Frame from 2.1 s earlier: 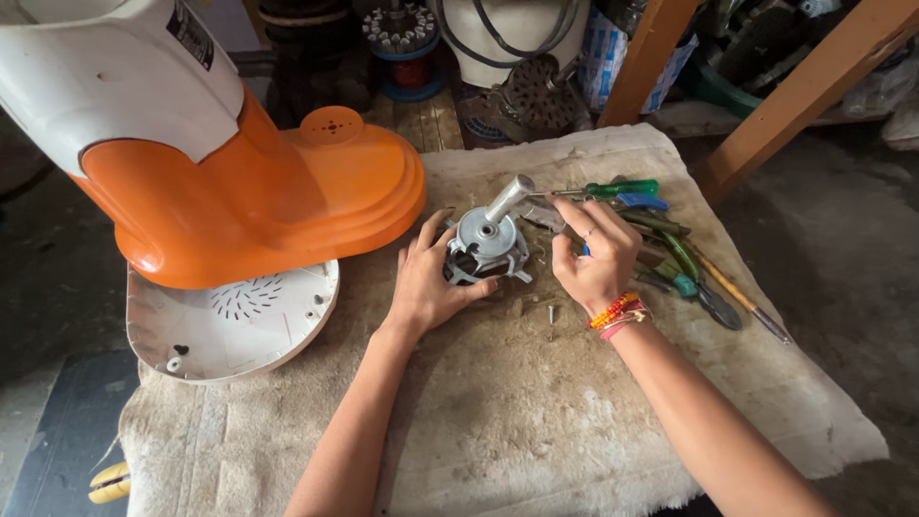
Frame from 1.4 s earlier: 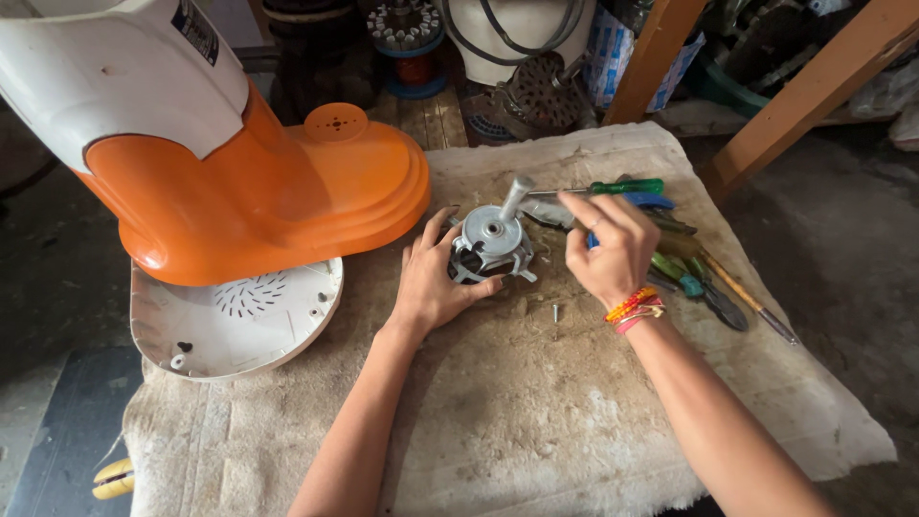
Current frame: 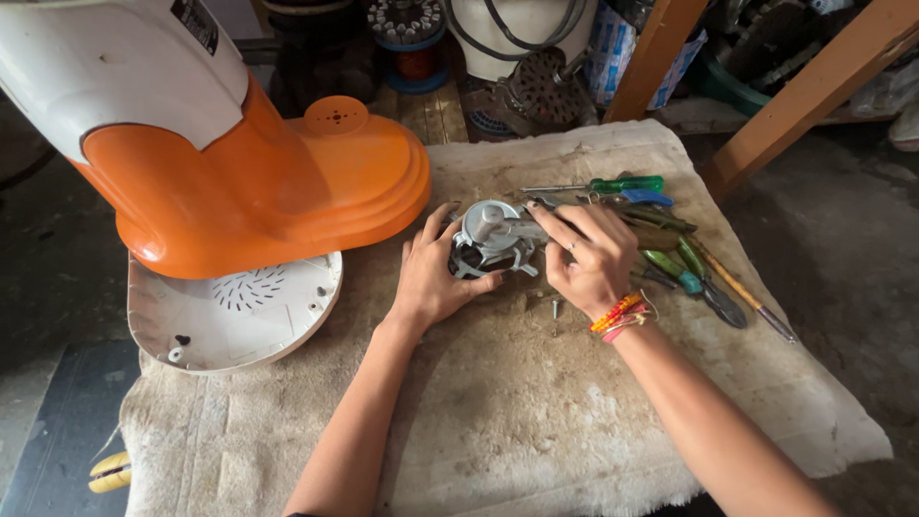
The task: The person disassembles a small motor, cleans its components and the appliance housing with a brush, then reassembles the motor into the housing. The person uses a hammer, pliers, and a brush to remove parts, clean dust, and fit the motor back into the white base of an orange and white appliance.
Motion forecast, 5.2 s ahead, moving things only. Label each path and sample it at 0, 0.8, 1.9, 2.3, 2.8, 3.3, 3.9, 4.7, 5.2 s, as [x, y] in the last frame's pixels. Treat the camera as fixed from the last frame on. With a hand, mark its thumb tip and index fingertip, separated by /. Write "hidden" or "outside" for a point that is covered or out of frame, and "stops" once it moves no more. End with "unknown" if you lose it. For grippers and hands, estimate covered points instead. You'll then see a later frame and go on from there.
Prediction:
small hammer with yellow-brown handle: [543, 230] [536, 212] [549, 218] [570, 213] [544, 216] [534, 220] [541, 218] [541, 218] [551, 214]
right hand: [562, 232]/[534, 205] [556, 228]/[532, 191] [571, 230]/[551, 197] [581, 228]/[573, 186] [567, 228]/[547, 192] [557, 234]/[533, 201] [565, 227]/[544, 194] [562, 235]/[541, 197] [571, 229]/[553, 194]

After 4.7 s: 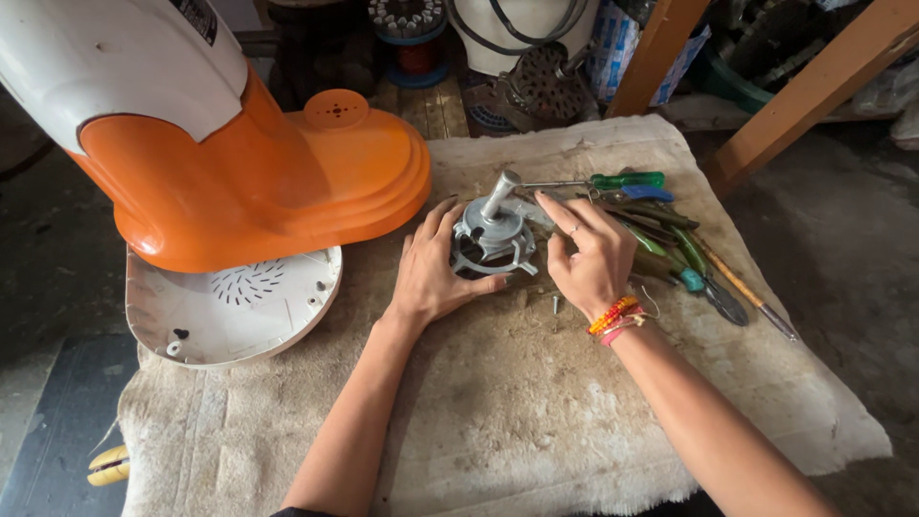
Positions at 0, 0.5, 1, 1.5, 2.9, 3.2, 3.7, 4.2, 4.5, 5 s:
small hammer with yellow-brown handle: [543, 214] [553, 210] [568, 195] [674, 180] [665, 182] stops
right hand: [563, 231]/[543, 193] [572, 225]/[554, 190] [587, 209]/[572, 177] [649, 191]/[642, 169] [520, 246]/[500, 220] [543, 234]/[506, 204] [537, 238]/[491, 217] [534, 231]/[490, 213] [539, 234]/[498, 209] [552, 233]/[523, 200]

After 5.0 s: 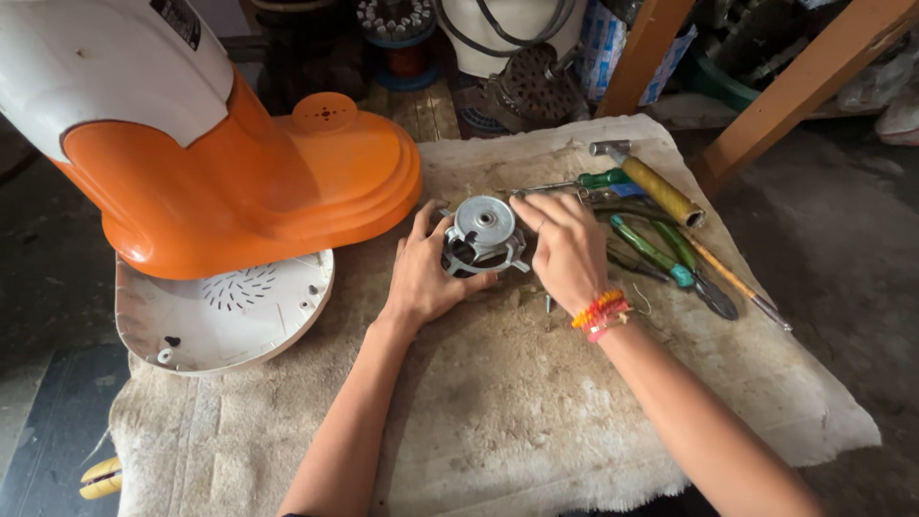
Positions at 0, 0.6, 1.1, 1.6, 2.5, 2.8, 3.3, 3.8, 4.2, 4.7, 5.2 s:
long yellow paintbrush: [722, 271] [720, 266] [731, 218] [698, 166] [672, 155] [669, 156] [667, 157] [656, 163] [526, 248] [603, 199] [602, 215]
round silver motor end cover: [484, 231] [485, 232] [487, 233] [488, 231] [487, 232] [488, 231] [486, 231] [471, 216] [441, 196] [458, 208] [464, 218]
metal motor bracket with cream plate: hidden hidden hidden hidden hidden hidden hidden [477, 242] [480, 243] [558, 197] [547, 203]
left hand: [490, 282]/[457, 216] [491, 284]/[456, 217] [496, 283]/[459, 215] [494, 282]/[459, 213] [493, 283]/[457, 214] [492, 282]/[456, 213] [494, 282]/[457, 213] [490, 257]/[450, 205] [452, 221]/[441, 199] [414, 208]/[454, 222] [434, 218]/[434, 242]
right hand: [544, 233]/[514, 201] [716, 244]/[712, 225] [743, 237]/[721, 206] [709, 166]/[686, 131] [638, 154]/[613, 167] [637, 154]/[616, 166] [645, 159]/[621, 171] [644, 155]/[619, 149] [497, 266]/[511, 233] [557, 205]/[590, 180] [568, 188]/[550, 189]

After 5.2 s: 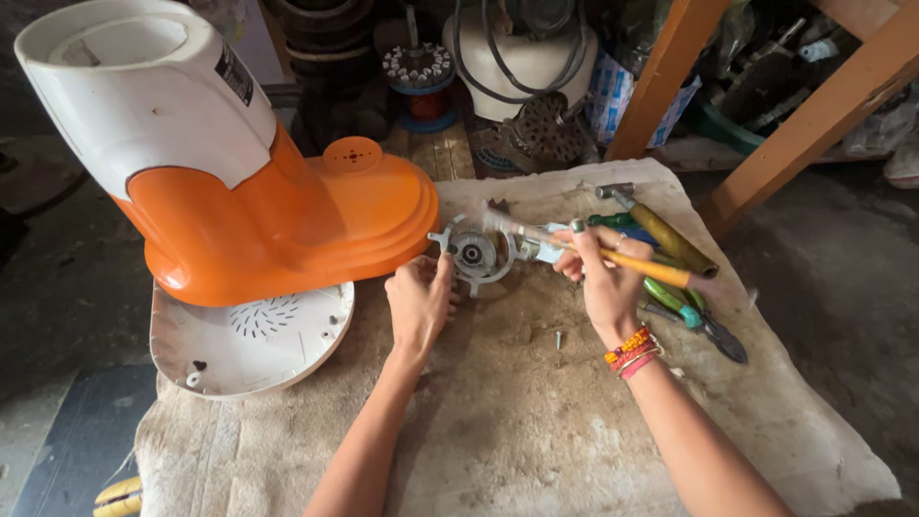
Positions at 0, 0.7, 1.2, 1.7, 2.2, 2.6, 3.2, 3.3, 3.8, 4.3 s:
long yellow paintbrush: [610, 256] [604, 275] [586, 286] [577, 297] [583, 293] [590, 291] [583, 301] [597, 294] [606, 283] [598, 292]
left hand: [448, 252]/[447, 275] [467, 273]/[455, 259] stops
right hand: [578, 227]/[560, 227] [537, 261]/[537, 256] [534, 264]/[533, 267] [526, 266]/[523, 266] [525, 271]/[520, 272] [525, 268]/[523, 263] [523, 279]/[507, 269] [529, 272]/[514, 264] stops

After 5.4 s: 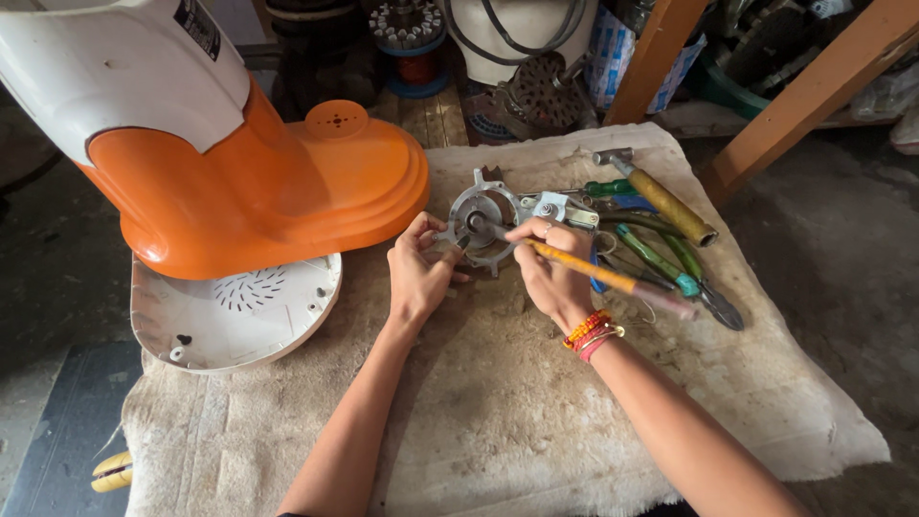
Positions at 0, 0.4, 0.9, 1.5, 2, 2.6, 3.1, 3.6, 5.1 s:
long yellow paintbrush: [586, 267] [594, 270] [582, 276] [581, 298] [567, 301] [636, 255] [608, 256] [600, 255] [608, 205]
right hand: [526, 242]/[512, 239] [529, 241]/[513, 236] [515, 246]/[498, 236] [529, 235]/[515, 221] [513, 248]/[497, 231] [533, 239]/[514, 238] [532, 240]/[514, 241] [528, 245]/[510, 242] [580, 214]/[585, 177]

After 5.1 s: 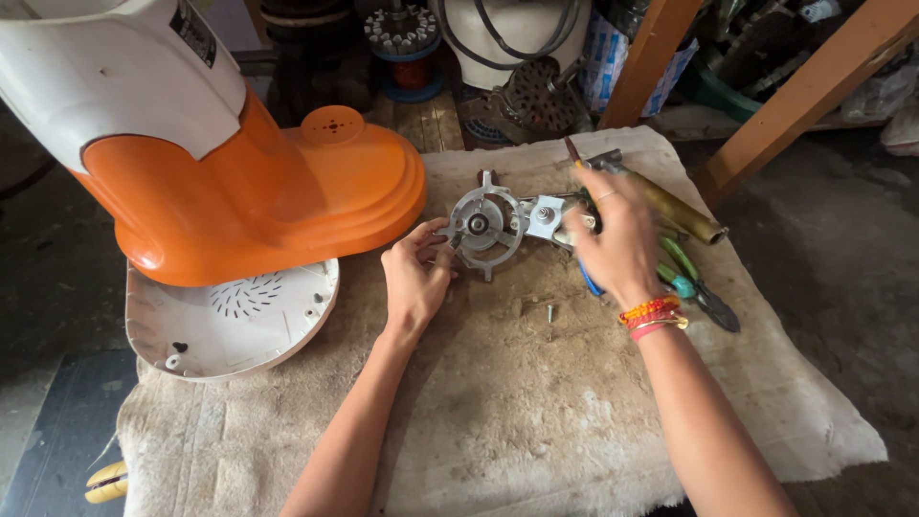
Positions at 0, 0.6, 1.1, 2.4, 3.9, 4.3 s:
round silver motor end cover: [485, 225] [487, 226] [490, 228] [491, 233] [495, 250] [496, 251]
metal motor bracket with cream plate: [553, 217] [520, 213] [517, 238] [496, 234] stops
left hand: [446, 247]/[446, 221] [449, 247]/[451, 229] [451, 243]/[454, 225] [448, 235]/[454, 225] [469, 235]/[457, 197] [485, 256]/[461, 210]
right hand: [576, 218]/[579, 181] [538, 221]/[542, 193] [536, 222]/[536, 195] [509, 253]/[496, 210] [520, 243]/[490, 217] [536, 201]/[517, 180]

